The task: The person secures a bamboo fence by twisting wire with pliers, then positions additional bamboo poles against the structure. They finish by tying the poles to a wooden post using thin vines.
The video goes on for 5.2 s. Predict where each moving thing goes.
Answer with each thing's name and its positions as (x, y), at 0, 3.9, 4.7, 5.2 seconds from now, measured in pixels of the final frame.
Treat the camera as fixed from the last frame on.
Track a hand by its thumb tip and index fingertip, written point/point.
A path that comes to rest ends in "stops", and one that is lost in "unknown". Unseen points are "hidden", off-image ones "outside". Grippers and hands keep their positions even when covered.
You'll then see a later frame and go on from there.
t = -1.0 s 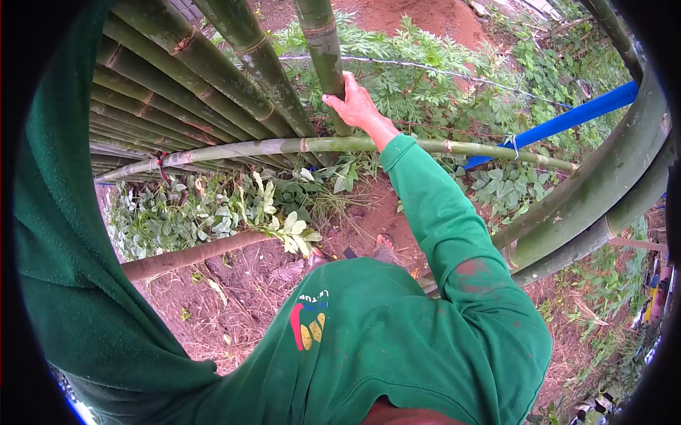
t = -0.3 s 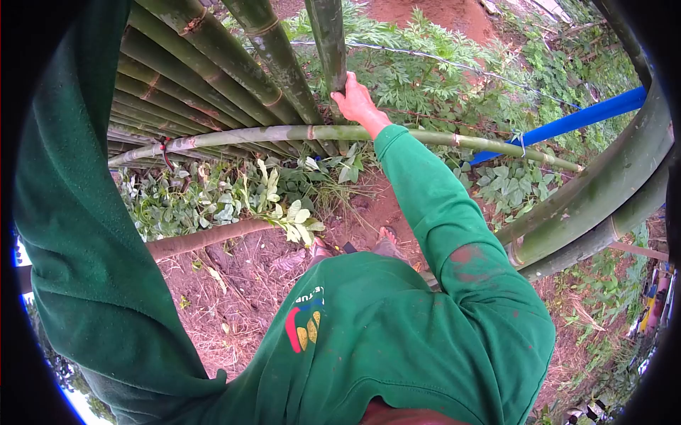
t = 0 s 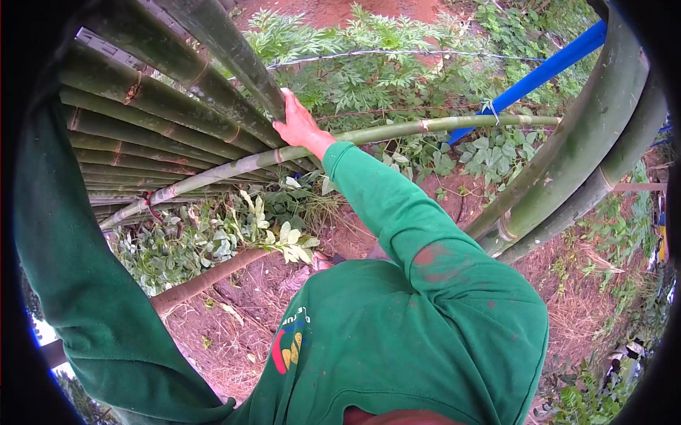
green bamboo pole: (236, 55) (235, 78) stops
bamboo pole with orange patch: hidden hidden (289, 43) (281, 55)

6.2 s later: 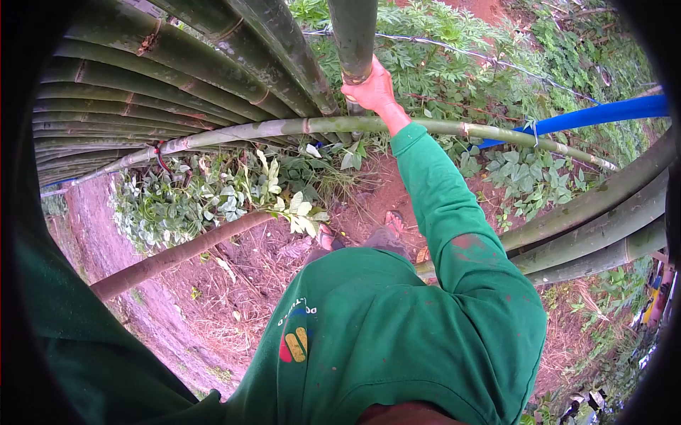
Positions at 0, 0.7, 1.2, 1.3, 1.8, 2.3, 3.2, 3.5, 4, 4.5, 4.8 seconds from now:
bamboo pole with orange patch: (354, 42) (295, 21) (287, 8) (365, 81) (365, 81) (365, 81) (365, 81) (365, 81) (367, 83) (371, 79) (376, 75)
right hand: (342, 86)/(355, 57) (329, 95)/(343, 71) (412, 221)/(424, 201) (423, 237)/(436, 222) (381, 168)/(383, 163) (363, 141)/(366, 138) (370, 166)/(370, 165) (357, 141)/(365, 128) (358, 120)/(353, 116) stops

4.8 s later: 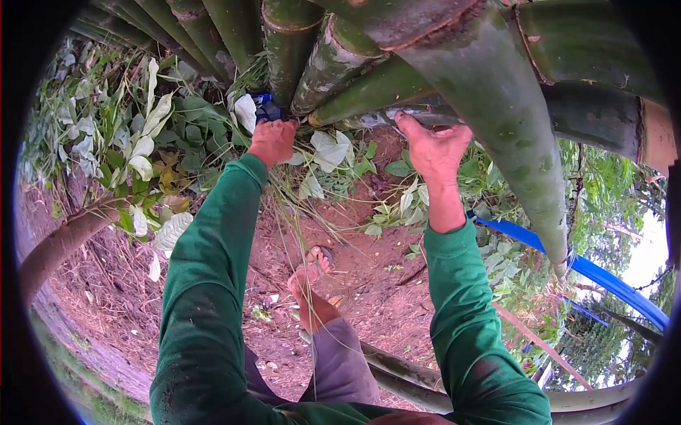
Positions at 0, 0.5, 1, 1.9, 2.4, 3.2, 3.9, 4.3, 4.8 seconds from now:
bamboo pole with orange patch: (617, 122) (608, 132) (631, 128) (611, 124) (614, 132) (630, 145) stops
leafy green vine: (321, 152) (318, 157) (240, 202) (243, 234) (252, 249) (225, 278) (149, 314) (153, 368) hidden
left hand: (286, 147)/(289, 126) (282, 157)/(282, 152) (199, 193)/(216, 173) (209, 217)/(223, 219) (223, 287)/(247, 250) (242, 360)/(240, 360) (149, 351)/(139, 298) (120, 354)/(148, 306) (56, 321)/(60, 303)
right hand: (407, 119)/(416, 101) (450, 121)/(451, 109) (396, 130)/(426, 111) (391, 108)/(411, 86) (419, 124)/(422, 100) (326, 166)/(347, 162) (159, 273)/(183, 255) (134, 315)/(154, 300) (33, 274)/(48, 272)

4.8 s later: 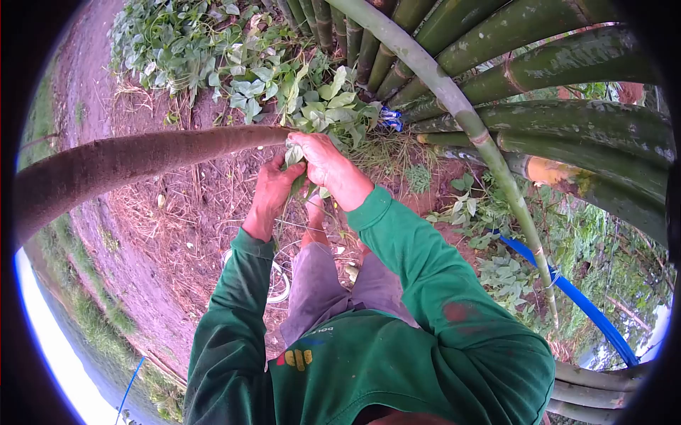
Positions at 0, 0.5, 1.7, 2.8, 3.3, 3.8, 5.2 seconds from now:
leafy green vine: (301, 170) (290, 163) (300, 45) (255, 74) (246, 81) (210, 86) (204, 115)
left hand: (301, 164)/(303, 159) (275, 173)/(274, 174) (331, 158)/(356, 117) (241, 80)/(244, 79) (247, 113)/(255, 101) (227, 90)/(216, 73) (229, 177)/(220, 158)
right hand: (288, 136)/(290, 142) (285, 156)/(283, 153) (310, 65)/(311, 65) (275, 95)/(271, 90) (298, 95)/(278, 91) (271, 121)/(270, 120) (218, 113)/(209, 114)

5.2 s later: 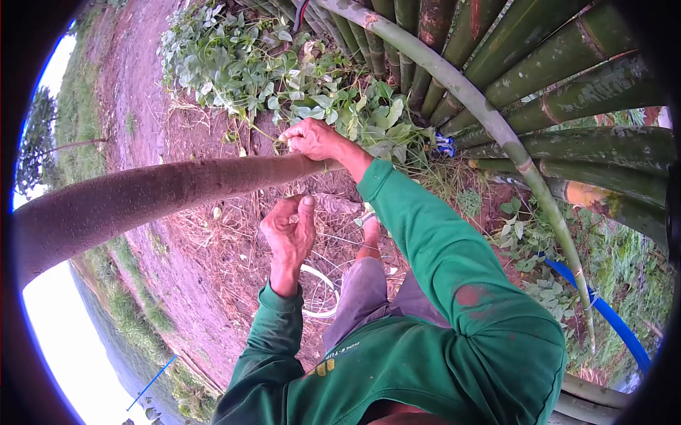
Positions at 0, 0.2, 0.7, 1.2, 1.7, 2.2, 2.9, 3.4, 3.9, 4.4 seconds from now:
leafy green vine: (279, 141) (274, 148) (318, 159) (316, 174) (281, 224) (286, 194) (276, 216) (291, 216) (282, 242) (265, 239)
bunch of thin grass strands: hidden hidden (457, 180) (457, 180) (464, 235) (235, 127) (253, 146) (290, 186) (271, 277) (270, 213)
left hand: (309, 199)/(300, 182) (259, 172)/(261, 160) (254, 194)/(245, 177) (260, 186)/(252, 174) (265, 187)/(259, 178) (256, 195)/(252, 189) (255, 186)/(231, 166) (264, 191)/(264, 197) (263, 194)/(267, 197) (274, 198)/(278, 201)
right hand: (293, 140)/(283, 140) (274, 146)/(277, 157) (422, 175)/(417, 171) (416, 191)/(416, 171) (455, 264)/(448, 276) (289, 117)/(284, 113) (281, 154)/(265, 159) (300, 177)/(302, 174) (282, 198)/(272, 207) (285, 223)/(277, 213)

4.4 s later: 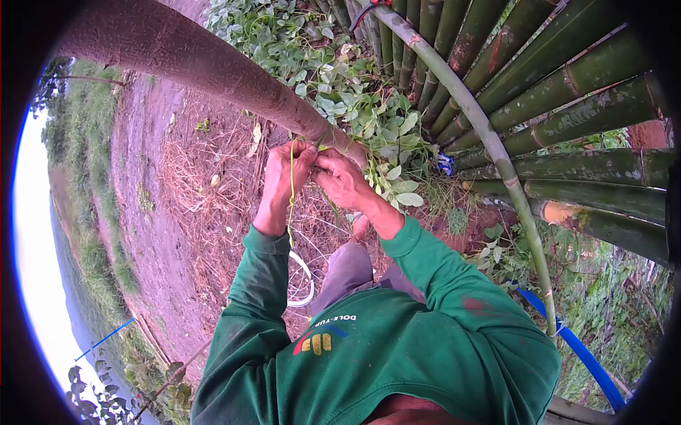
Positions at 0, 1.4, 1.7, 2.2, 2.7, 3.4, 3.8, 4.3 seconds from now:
leafy green vine: (293, 181) (303, 151) (313, 141) stops
bunch of thin grass strands: (317, 149) (341, 78) (339, 91) (336, 105) (332, 110) (329, 106) (328, 112) (327, 116)
left hand: (312, 148)/(312, 154) (329, 111)/(332, 112) (326, 109)/(327, 107) (331, 102)/(328, 106) (328, 102)/(327, 99) (314, 100)/(311, 93) (304, 107)/(300, 99) (297, 105)/(286, 102)
right hand: (316, 169)/(310, 161) (342, 107)/(354, 80) (344, 98)/(351, 82) (336, 92)/(337, 101) (333, 103)/(337, 110) (330, 104)/(326, 103) (327, 101)/(325, 107) (318, 102)/(322, 111)

